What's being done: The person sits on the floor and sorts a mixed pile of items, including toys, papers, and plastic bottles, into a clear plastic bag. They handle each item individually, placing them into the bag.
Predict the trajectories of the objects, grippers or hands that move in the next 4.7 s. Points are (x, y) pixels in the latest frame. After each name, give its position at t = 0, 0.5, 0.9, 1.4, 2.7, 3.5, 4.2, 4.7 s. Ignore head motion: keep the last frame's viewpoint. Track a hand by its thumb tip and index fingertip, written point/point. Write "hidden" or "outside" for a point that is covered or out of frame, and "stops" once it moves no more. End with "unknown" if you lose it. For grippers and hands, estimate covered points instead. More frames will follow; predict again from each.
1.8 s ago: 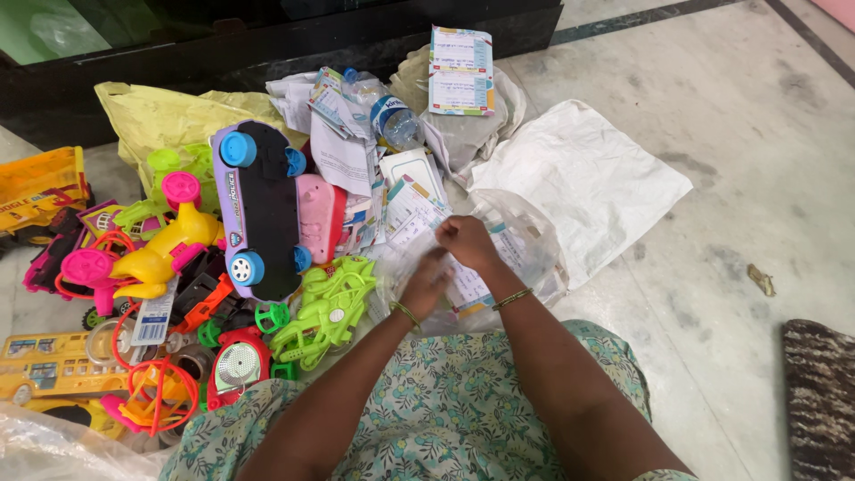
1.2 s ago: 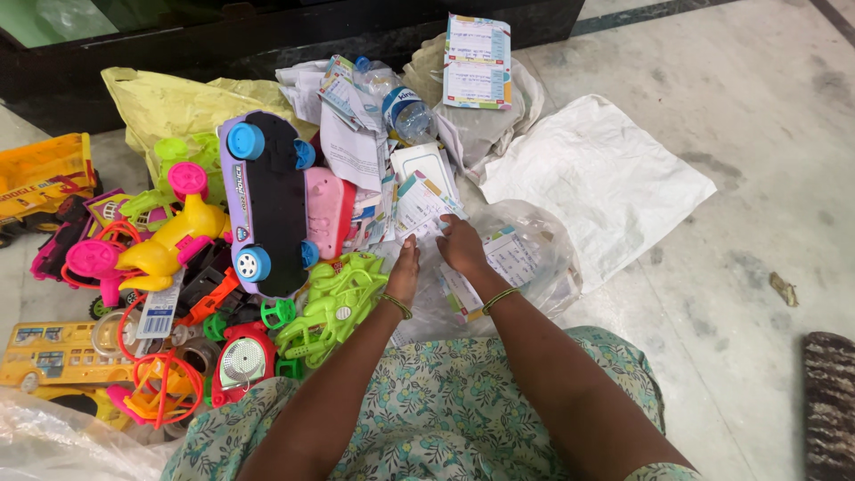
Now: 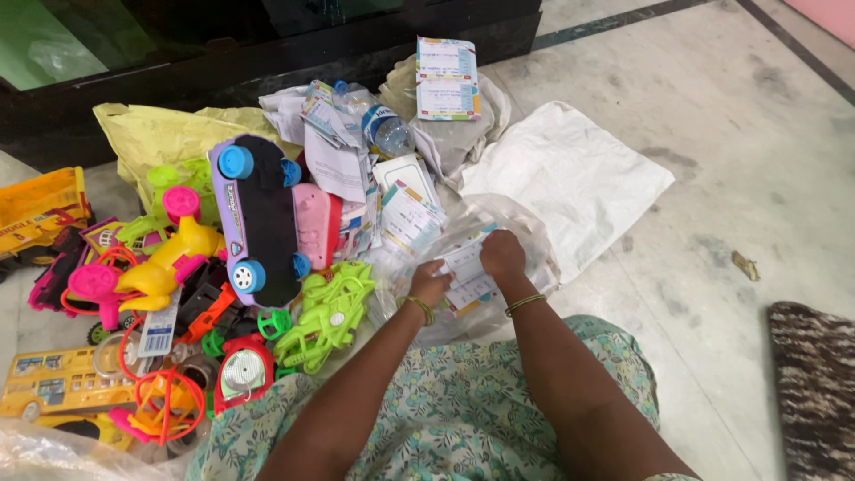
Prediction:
folded card with colourful border: (407, 214) (407, 214) (407, 214) (403, 208) (417, 228) (457, 270) (460, 273) (481, 262)
left hand: (454, 275)/(447, 263) (443, 271)/(436, 256) (390, 253)/(380, 238) (381, 250)/(377, 240) (395, 251)/(400, 246) (442, 296)/(437, 274) (444, 281)/(442, 266) (383, 242)/(391, 233)
right hand: (486, 239)/(488, 239) (451, 248)/(454, 249) (389, 239)/(381, 231) (386, 239)/(379, 234) (430, 264)/(432, 247) (490, 265)/(479, 261) (457, 269)/(452, 262) (418, 236)/(420, 207)

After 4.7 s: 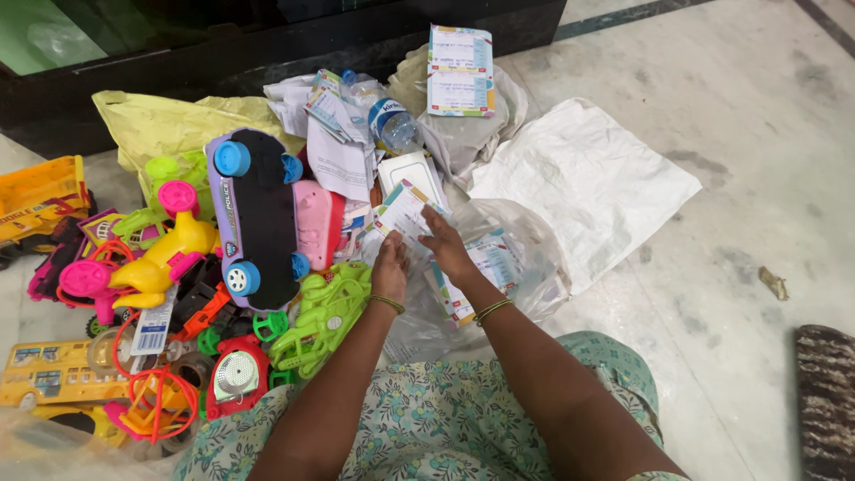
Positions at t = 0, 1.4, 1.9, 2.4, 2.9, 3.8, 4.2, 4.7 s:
two-panel card with colourful border: (407, 215) (411, 210) (402, 210) (425, 196) (464, 262) (475, 283) (480, 272) (487, 272)
left hand: (387, 243)/(395, 233) (398, 246)/(423, 243) (399, 250)/(431, 256) (390, 252)/(414, 250) (420, 267)/(415, 258) (428, 284)/(426, 276) (443, 290)/(407, 256) (472, 307)/(435, 266)
right hand: (423, 240)/(425, 208) (432, 230)/(433, 236) (437, 218)/(436, 225) (464, 219)/(461, 219) (475, 260)/(487, 248) (489, 289)/(501, 273) (492, 282)/(517, 271) (471, 280)/(512, 272)

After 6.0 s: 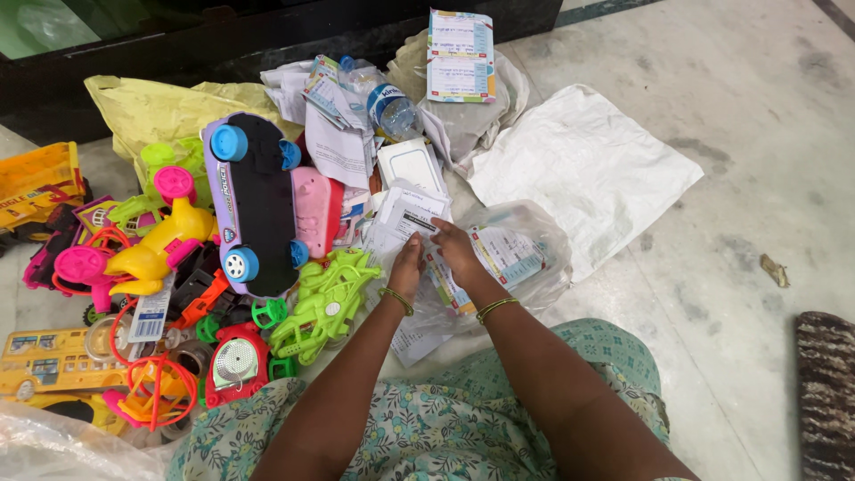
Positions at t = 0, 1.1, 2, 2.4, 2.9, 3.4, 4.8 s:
white leaflet with black stripe: (413, 219) (408, 224) (458, 265) (469, 264) (491, 257) (502, 260) (502, 260)
left hand: (415, 237)/(427, 236) (407, 241)/(417, 235) (425, 278)/(416, 262) (445, 287)/(437, 266) (434, 264)/(436, 240) (430, 234)/(426, 222) (474, 338)/(472, 325)
right hand: (436, 237)/(431, 223) (434, 247)/(420, 237) (482, 267)/(483, 274) (485, 258)/(497, 265) (451, 300)/(467, 254) (455, 296)/(471, 248) (491, 313)/(476, 256)

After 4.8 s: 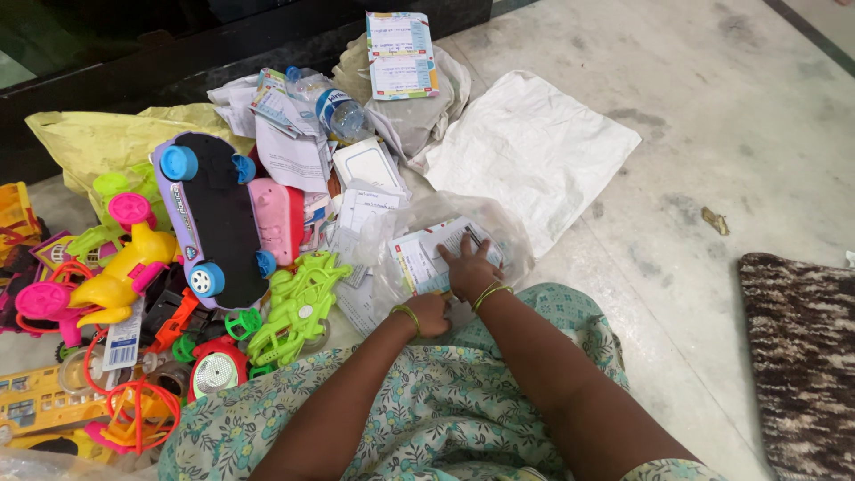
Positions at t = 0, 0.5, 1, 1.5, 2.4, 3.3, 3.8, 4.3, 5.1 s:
folded white paper with pen drawings: (370, 216) (370, 216) (370, 216) (370, 216) (352, 208) (350, 209) (345, 190) (379, 202) (418, 268)
left hand: (448, 324)/(445, 313) (420, 309)/(416, 300) (442, 292)/(431, 273) (377, 231)/(376, 232) (345, 233)/(369, 223) (343, 237)/(366, 225) (347, 234)/(370, 229) (369, 235)/(369, 227) (402, 282)/(392, 245)
right hand: (461, 298)/(439, 246) (459, 275)/(449, 230) (445, 267)/(442, 240) (411, 219)/(415, 194) (391, 221)/(384, 207) (373, 234)/(372, 215) (382, 215)/(377, 183) (422, 210)/(424, 196) (454, 287)/(444, 269)

